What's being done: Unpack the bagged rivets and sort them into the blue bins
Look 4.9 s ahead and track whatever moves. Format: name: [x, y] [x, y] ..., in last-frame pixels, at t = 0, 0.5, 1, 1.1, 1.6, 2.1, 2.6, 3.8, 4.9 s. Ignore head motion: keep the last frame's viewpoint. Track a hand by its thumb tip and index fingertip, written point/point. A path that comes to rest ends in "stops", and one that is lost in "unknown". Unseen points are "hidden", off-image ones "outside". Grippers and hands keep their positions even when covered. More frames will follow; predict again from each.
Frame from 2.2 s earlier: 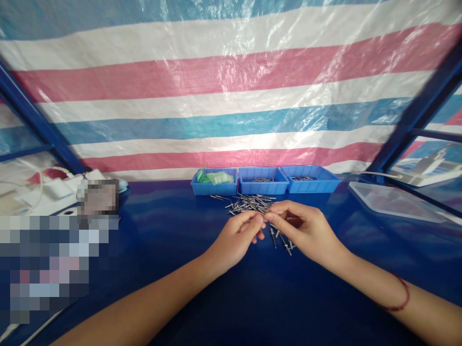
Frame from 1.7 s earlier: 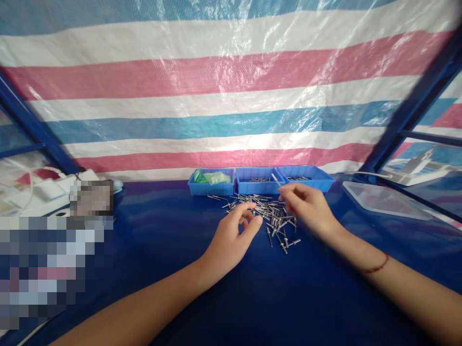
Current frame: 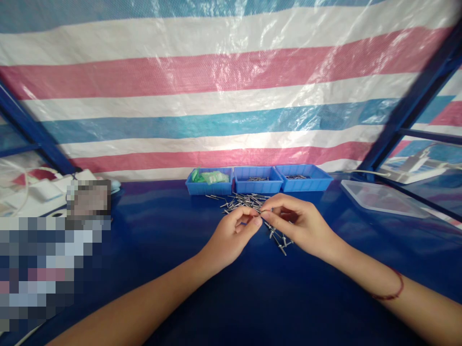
silver blind rivet: [260, 214] [263, 194] hidden hidden hidden hidden hidden hidden hidden
silver blind rivet: hidden hidden hidden hidden [260, 216] [258, 213] [257, 210] [300, 176] hidden
left hand: [262, 220]/[260, 221] [262, 226]/[261, 222] [273, 250]/[283, 255] [275, 250]/[279, 255] [257, 217]/[258, 217] [257, 214]/[254, 219] [253, 210]/[253, 208] [271, 244]/[282, 235] [255, 212]/[255, 211]
right hand: [264, 215]/[261, 214] [269, 201]/[269, 207] [298, 175]/[295, 181] [293, 179]/[290, 184] [260, 221]/[255, 220] [259, 219]/[256, 216] [258, 215]/[258, 218] [304, 172]/[305, 177] [255, 222]/[251, 226]

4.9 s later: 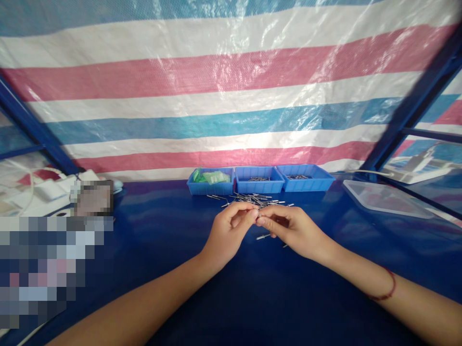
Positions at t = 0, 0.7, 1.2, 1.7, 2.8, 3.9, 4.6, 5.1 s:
silver blind rivet: [258, 212] [279, 179] hidden hidden hidden hidden hidden hidden
silver blind rivet: [263, 236] [263, 236] [261, 221] [258, 212] hidden hidden hidden hidden
silver blind rivet: [285, 246] [285, 246] [285, 246] [285, 246] [285, 246] [260, 213] [257, 212] hidden
silver blind rivet: hidden hidden hidden hidden hidden [260, 256] [260, 256] [259, 244]
left hand: [257, 212]/[257, 211] [260, 222]/[256, 203] [257, 223]/[259, 226] [255, 215]/[258, 219] [280, 254]/[290, 242] [257, 216]/[261, 216] [255, 215]/[255, 212] [279, 251]/[289, 239]
right hand: [256, 221]/[252, 226] [289, 185]/[287, 187] [293, 183]/[290, 182] [261, 216]/[259, 216] [308, 172]/[307, 178] [263, 214]/[261, 215] [264, 217]/[262, 221] [302, 175]/[303, 183]

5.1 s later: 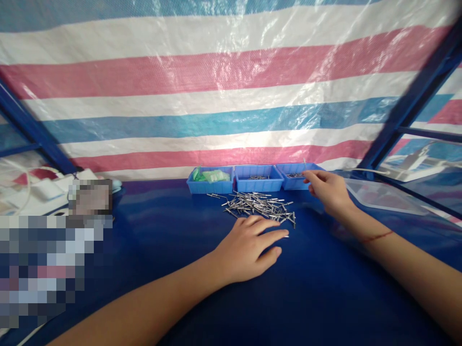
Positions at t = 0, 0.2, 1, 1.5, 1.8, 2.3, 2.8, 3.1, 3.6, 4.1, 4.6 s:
silver blind rivet: [260, 240] [259, 236] [257, 218] [259, 214] [257, 215] [256, 214] [260, 208] hidden hidden hidden hidden
left hand: [279, 248]/[289, 236] [278, 248]/[286, 242] [254, 220]/[259, 220] [258, 214]/[259, 211] [256, 211]/[258, 209] [255, 210]/[256, 208] [255, 208]/[255, 209] [255, 214]/[257, 205] [252, 216]/[252, 218] [261, 222]/[265, 221] [260, 219]/[261, 219]
right hand: [302, 173]/[302, 181] [309, 172]/[309, 180] [264, 221]/[261, 224] [261, 214]/[259, 219] [257, 221]/[259, 226] [255, 222]/[257, 225] [264, 214]/[262, 218] [289, 179]/[289, 188] [301, 175]/[301, 179] [260, 209]/[264, 224] [261, 214]/[264, 216]

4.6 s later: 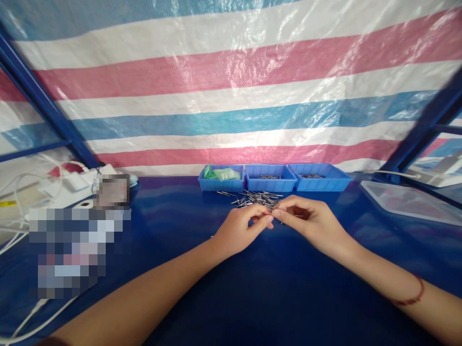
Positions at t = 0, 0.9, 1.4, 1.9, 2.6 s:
silver blind rivet: [213, 236] [213, 236] [213, 236] [245, 219] [266, 218]
left hand: [272, 219]/[273, 219] [266, 212]/[264, 208] [232, 216]/[229, 215] [242, 224]/[242, 229] [273, 225]/[272, 226]
right hand: [274, 214]/[276, 216] [273, 212]/[273, 218] [326, 170]/[327, 178] [286, 198]/[283, 197] [270, 219]/[268, 221]

